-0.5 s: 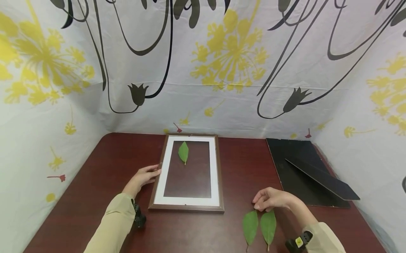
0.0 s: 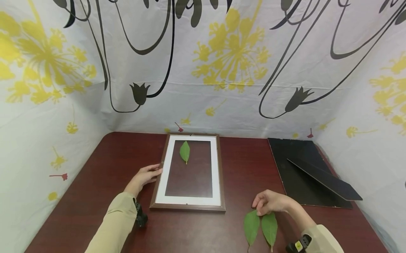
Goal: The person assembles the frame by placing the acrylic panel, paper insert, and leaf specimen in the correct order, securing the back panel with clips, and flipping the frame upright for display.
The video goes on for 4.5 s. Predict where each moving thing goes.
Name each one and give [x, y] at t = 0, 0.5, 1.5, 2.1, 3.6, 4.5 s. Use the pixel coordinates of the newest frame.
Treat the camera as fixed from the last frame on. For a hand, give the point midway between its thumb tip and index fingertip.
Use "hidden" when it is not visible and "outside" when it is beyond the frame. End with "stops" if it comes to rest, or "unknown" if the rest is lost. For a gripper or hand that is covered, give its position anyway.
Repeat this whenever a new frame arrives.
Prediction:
green leaf: [252, 227] [247, 220] [235, 185] [219, 167] [196, 149] [205, 151]
right hand: [259, 212] [256, 207] [238, 174] [223, 157] [204, 143] [211, 141]

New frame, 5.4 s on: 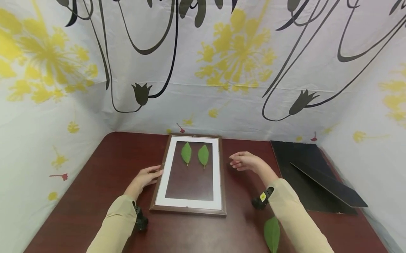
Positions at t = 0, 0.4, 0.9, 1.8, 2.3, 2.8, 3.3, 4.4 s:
green leaf: [272, 234] [272, 234] [272, 234] [271, 235] [251, 205] [219, 183] [209, 177] [207, 176]
wooden picture frame: [192, 172] [192, 172] [192, 171] [202, 170] stops
left hand: [165, 169] [165, 168] [166, 168] [176, 168] stops
right hand: [235, 158] [248, 169] [271, 193] [277, 218] [256, 193] [224, 172] [211, 165] [261, 167]

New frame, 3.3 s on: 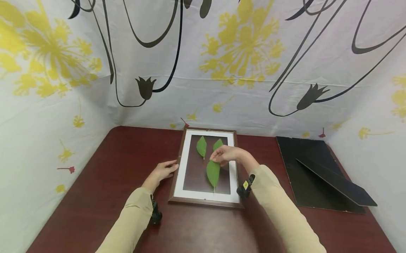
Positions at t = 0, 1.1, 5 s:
right hand: [215, 161] [266, 163] unknown

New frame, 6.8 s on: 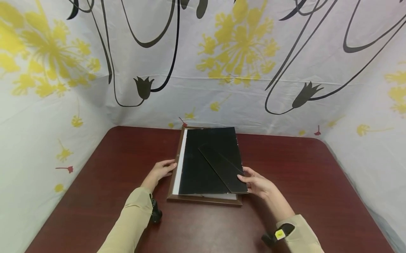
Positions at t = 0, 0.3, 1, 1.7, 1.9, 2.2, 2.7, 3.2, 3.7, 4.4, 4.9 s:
right hand: [241, 173] [235, 172] [236, 176] [236, 177] [236, 176] [236, 175] [241, 170] [239, 163] stops

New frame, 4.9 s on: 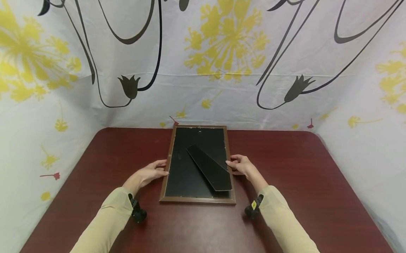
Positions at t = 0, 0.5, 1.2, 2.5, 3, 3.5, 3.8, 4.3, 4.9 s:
left hand: [171, 167] [171, 167] [171, 166] [174, 135] [177, 141] [172, 157] stops

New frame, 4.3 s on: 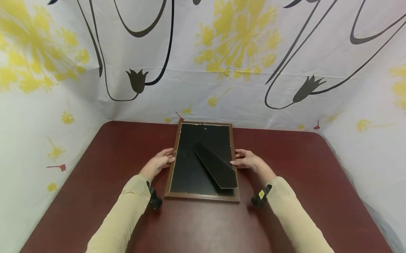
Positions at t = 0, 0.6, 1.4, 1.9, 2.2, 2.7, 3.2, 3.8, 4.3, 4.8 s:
right hand: [237, 156] [238, 162] [237, 163] [238, 150] [237, 143] [235, 137] [234, 137] [232, 135] [209, 130] [206, 129]

